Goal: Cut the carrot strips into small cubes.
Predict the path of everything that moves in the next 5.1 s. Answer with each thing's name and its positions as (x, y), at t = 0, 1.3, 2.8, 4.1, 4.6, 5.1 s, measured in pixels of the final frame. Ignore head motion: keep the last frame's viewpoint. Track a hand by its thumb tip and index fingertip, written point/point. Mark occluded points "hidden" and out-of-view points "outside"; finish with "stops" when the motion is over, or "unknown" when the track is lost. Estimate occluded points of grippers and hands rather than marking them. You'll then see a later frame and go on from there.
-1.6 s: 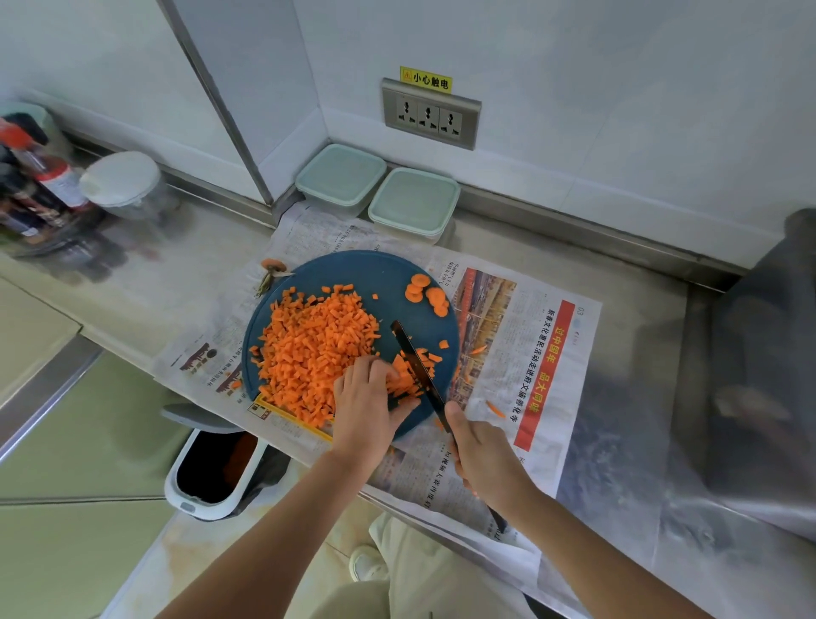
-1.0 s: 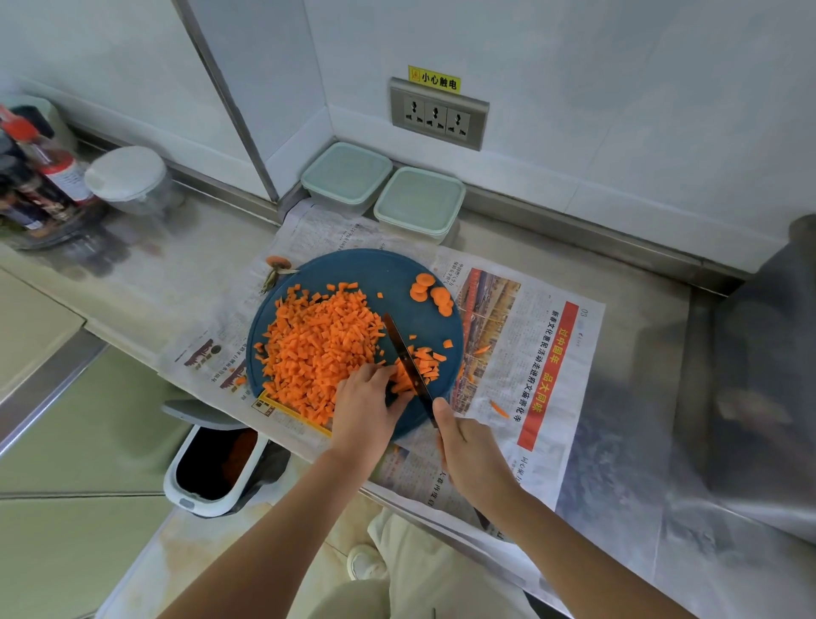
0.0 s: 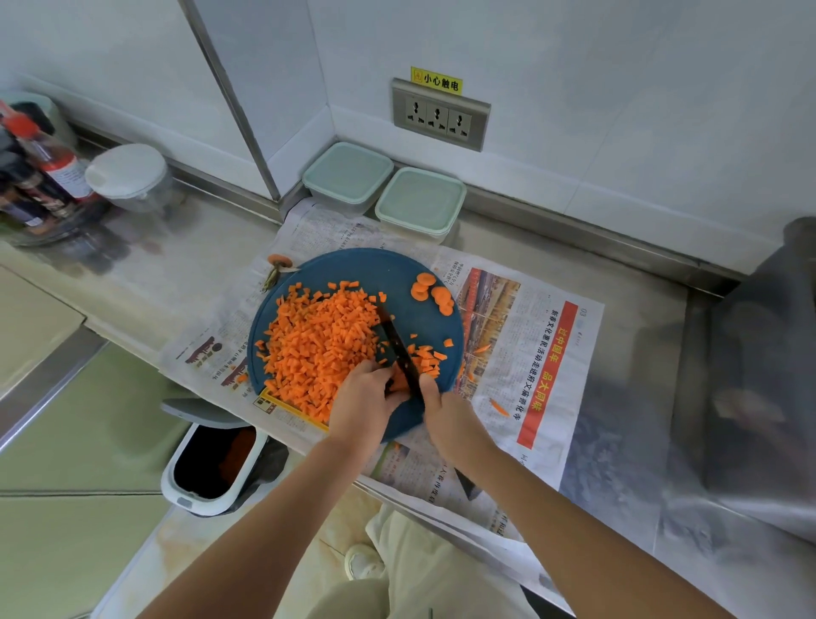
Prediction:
black kitchen knife: (407, 366) (409, 372) (436, 362) (499, 296) (493, 307) (498, 309)
stack of round carrot slices: (435, 292) (435, 292) (435, 292) (440, 297) (434, 327) (437, 335)
bunch of carrot strips: (416, 366) (416, 366) (378, 385) stops
left hand: (405, 386)/(397, 370) (389, 377)/(381, 383) (383, 379)/(374, 312) (445, 294)/(440, 287) (445, 351)/(435, 329) (441, 301)/(443, 274)
right hand: (417, 377)/(428, 420) (423, 386)/(440, 440) (453, 367)/(465, 362) (494, 323)/(507, 346) (491, 331)/(504, 358) (494, 334)/(508, 360)

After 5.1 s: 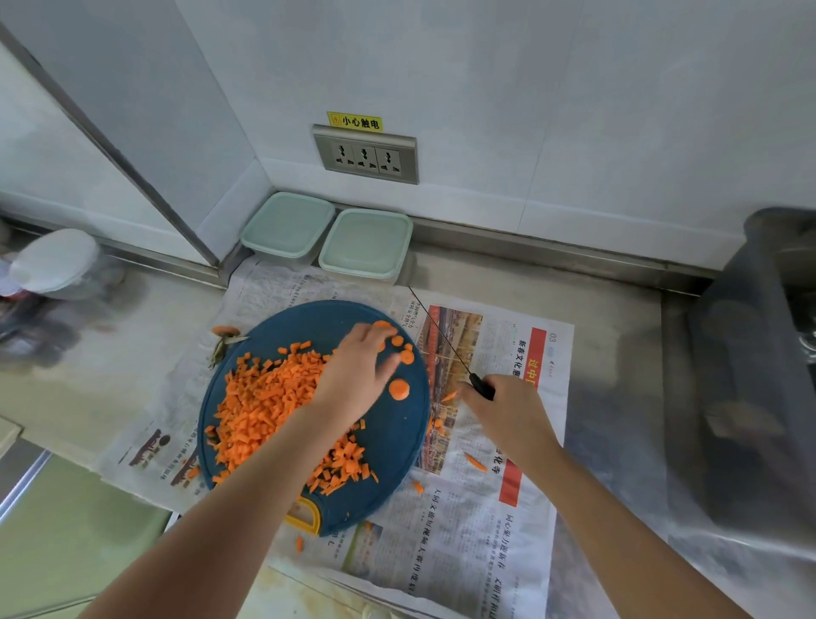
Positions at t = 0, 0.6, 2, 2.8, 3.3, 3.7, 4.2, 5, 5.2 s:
black kitchen knife: (456, 354) (452, 357) (463, 360) (453, 364) (446, 379) (454, 373) (433, 386) (416, 397) (420, 386)
left hand: (396, 352)/(395, 321) (379, 356)/(376, 340) (404, 357)/(398, 351) (397, 375)/(397, 369) (384, 349)/(391, 351) (411, 352)/(405, 354) (359, 365)/(359, 365) (393, 379)/(386, 372) (398, 377)/(391, 377)
right hand: (457, 382)/(474, 410) (455, 384)/(473, 416) (462, 383)/(480, 415) (457, 390)/(474, 422) (448, 408)/(475, 450) (455, 401)/(482, 443) (443, 402)/(458, 452) (428, 406)/(447, 462) (433, 404)/(452, 463)

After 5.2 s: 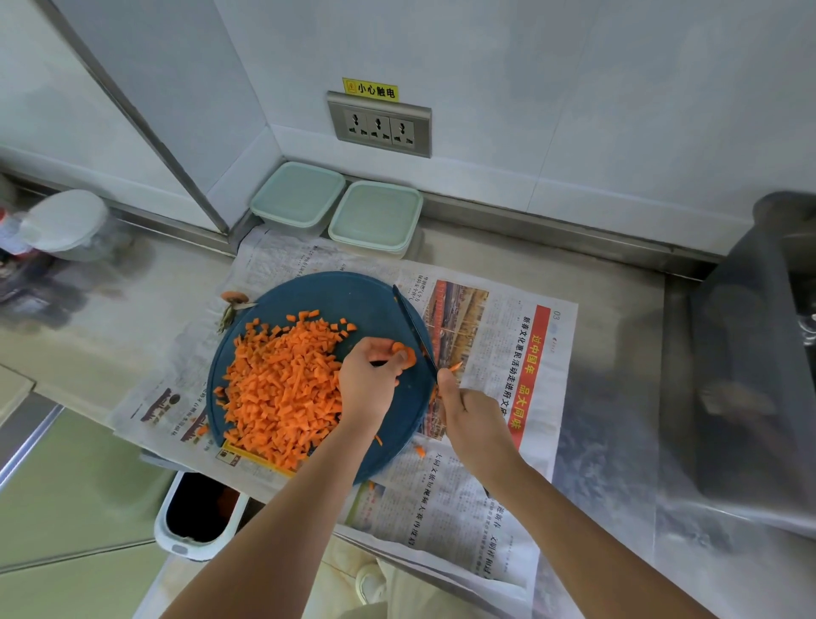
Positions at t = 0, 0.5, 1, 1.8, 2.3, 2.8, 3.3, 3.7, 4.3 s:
black kitchen knife: (426, 354) (420, 362) (411, 367) (410, 348) (410, 354) (416, 352) stops
left hand: (404, 346)/(397, 346) (400, 350)/(394, 352) (395, 345)/(397, 350) (398, 370)/(390, 347) (400, 361)/(398, 347) (400, 370)/(393, 346) (399, 368)/(393, 345) (399, 365)/(393, 345) (397, 357)/(393, 343)
right hand: (438, 371)/(455, 427) (434, 373)/(448, 428) (423, 378)/(438, 430) (421, 352)/(436, 406) (422, 373)/(438, 427) (427, 359)/(435, 409) (429, 365)/(444, 419) (423, 352)/(440, 400) (431, 358)/(443, 410)

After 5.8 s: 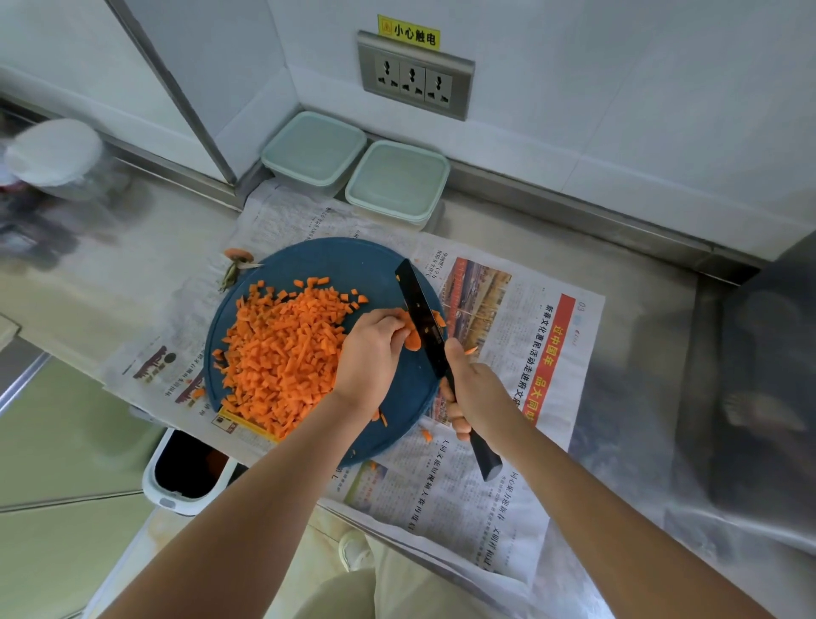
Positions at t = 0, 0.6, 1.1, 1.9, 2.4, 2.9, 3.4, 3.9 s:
black kitchen knife: (433, 342) (418, 332) (417, 333) (403, 320) (411, 321) (404, 316) (449, 300) (468, 314)
stack of round carrot slices: (411, 332) (411, 332) (411, 332) (411, 332) (411, 332) (411, 332) (420, 319) (434, 322)
left hand: (403, 335)/(408, 338) (402, 350)/(400, 334) (404, 353)/(402, 338) (400, 353)/(397, 341) (404, 355)/(401, 341) (400, 358)/(402, 341) (409, 312)/(379, 276) (436, 335)/(439, 322)
right hand: (444, 338)/(451, 393) (428, 337)/(433, 389) (428, 327)/(439, 381) (411, 339)/(428, 390) (422, 332)/(439, 388) (417, 329)/(424, 364) (456, 302)/(456, 357) (478, 311)/(482, 371)

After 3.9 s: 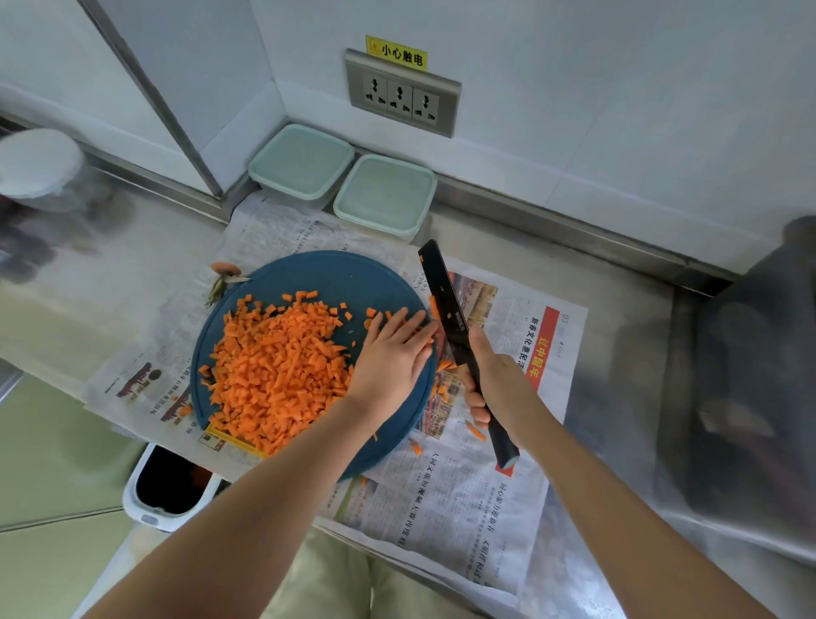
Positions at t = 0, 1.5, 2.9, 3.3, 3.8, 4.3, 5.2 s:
black kitchen knife: (456, 329) (446, 343) (417, 358) (399, 366) (404, 362) (381, 372) (383, 385)
stack of round carrot slices: (423, 336) hidden (377, 362) (376, 362) (374, 366) (376, 360) (376, 360)
left hand: (425, 348)/(428, 335) (408, 353)/(410, 343) (392, 374)/(355, 339) (386, 366)/(374, 361) (381, 375)/(367, 360) (375, 383)/(371, 378) (370, 398)/(363, 389)
right hand: (467, 326)/(471, 386) (458, 339)/(465, 395) (436, 369)/(455, 420) (422, 380)/(452, 430) (422, 368)/(446, 418) (391, 382)/(420, 430) (396, 395)/(424, 449)

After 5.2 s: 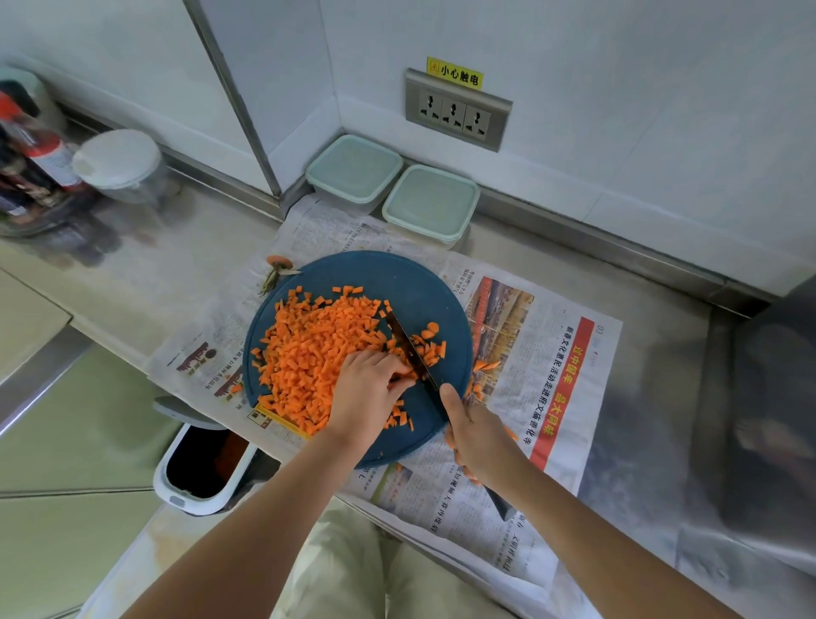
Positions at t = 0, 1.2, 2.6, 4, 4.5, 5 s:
black kitchen knife: (425, 375) (422, 382) (432, 342) (468, 317) (456, 312) (451, 311)
left hand: (408, 390)/(402, 380) (399, 388)/(399, 380) (354, 326)/(355, 320) (434, 312)/(424, 301) (432, 308)/(427, 305) (425, 305)/(420, 305)
right hand: (437, 386)/(461, 439) (430, 379)/(451, 433) (444, 343)/(458, 396) (483, 324)/(492, 374) (469, 309)/(482, 361) (465, 309)/(488, 355)

